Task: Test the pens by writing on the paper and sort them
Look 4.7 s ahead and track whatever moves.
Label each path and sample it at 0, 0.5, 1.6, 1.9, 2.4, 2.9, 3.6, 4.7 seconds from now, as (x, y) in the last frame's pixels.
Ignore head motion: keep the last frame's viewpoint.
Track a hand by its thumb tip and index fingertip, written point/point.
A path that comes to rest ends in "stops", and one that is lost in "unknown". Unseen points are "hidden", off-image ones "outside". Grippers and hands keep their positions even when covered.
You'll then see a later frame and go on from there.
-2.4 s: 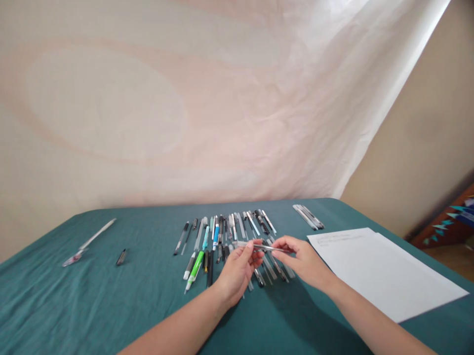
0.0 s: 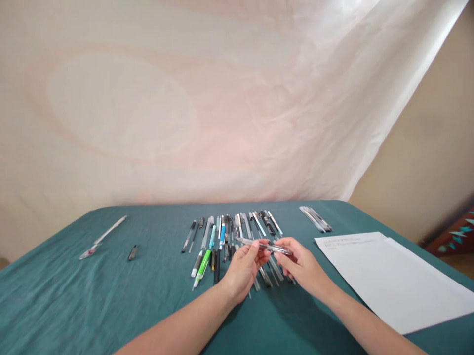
clear pen with black cap: (267, 247) (271, 239) (273, 243) (272, 243) (272, 247) (273, 249) (287, 260) (365, 239)
left hand: (258, 241)/(267, 242) (243, 233)/(248, 234) (248, 235)/(250, 229) (248, 235)/(251, 230) (250, 235)/(253, 230) (252, 236)/(255, 233) (258, 239)/(261, 237) (286, 285)/(291, 274)
right hand: (279, 253)/(276, 248) (283, 247)/(281, 244) (282, 252)/(281, 250) (283, 250)/(280, 258) (281, 252)/(278, 248) (281, 258)/(274, 255) (282, 264)/(272, 249) (348, 239)/(348, 243)

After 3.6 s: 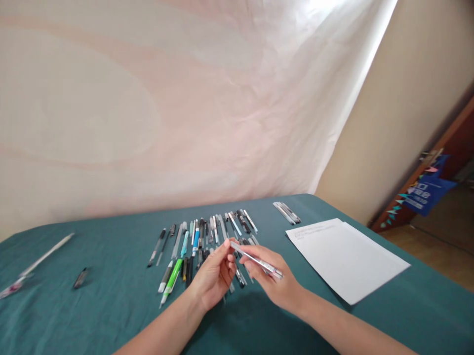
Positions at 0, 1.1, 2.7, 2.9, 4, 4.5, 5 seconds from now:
clear pen with black cap: (256, 260) (326, 229) (325, 228) (325, 228) (257, 268) (253, 264) (260, 255)
left hand: (228, 243)/(232, 241) (257, 285)/(262, 272) (258, 286)/(264, 273) (258, 285)/(264, 272) (267, 310)/(275, 293) (264, 305)/(267, 287) (260, 295)/(266, 276)
right hand: (250, 266)/(240, 252) (312, 230)/(313, 233) (314, 232)/(314, 235) (314, 231)/(313, 235) (249, 252)/(247, 252) (252, 253)/(240, 234) (252, 236)/(249, 240)

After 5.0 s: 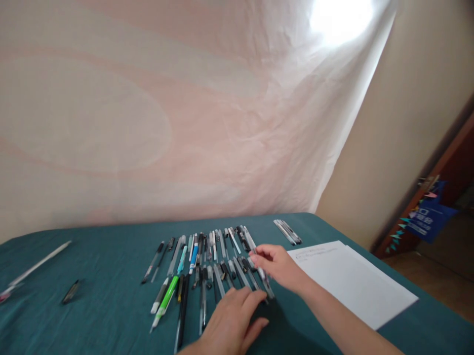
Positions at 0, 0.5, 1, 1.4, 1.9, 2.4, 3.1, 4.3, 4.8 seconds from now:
clear pen with black cap: (263, 276) (275, 230) (279, 229) (282, 234) stops
white pen: (250, 238) (250, 238) (250, 238) (250, 238) (261, 242) (261, 247) (246, 263) (245, 267) (246, 269)
left hand: (262, 321)/(268, 300) (252, 312)/(256, 307) (251, 311)/(256, 309) (251, 312)/(256, 304) (248, 310)/(255, 304) (251, 292)/(256, 287) (232, 240)/(232, 247) (208, 225)/(209, 223) (227, 238)/(231, 236)
right hand: (254, 255)/(252, 259) (278, 233)/(280, 231) (280, 232)/(282, 228) (251, 231)/(255, 228) (259, 243)/(259, 243) (257, 244)/(260, 249) (247, 266)/(250, 272) (248, 269)/(243, 275) (247, 267)/(242, 272)

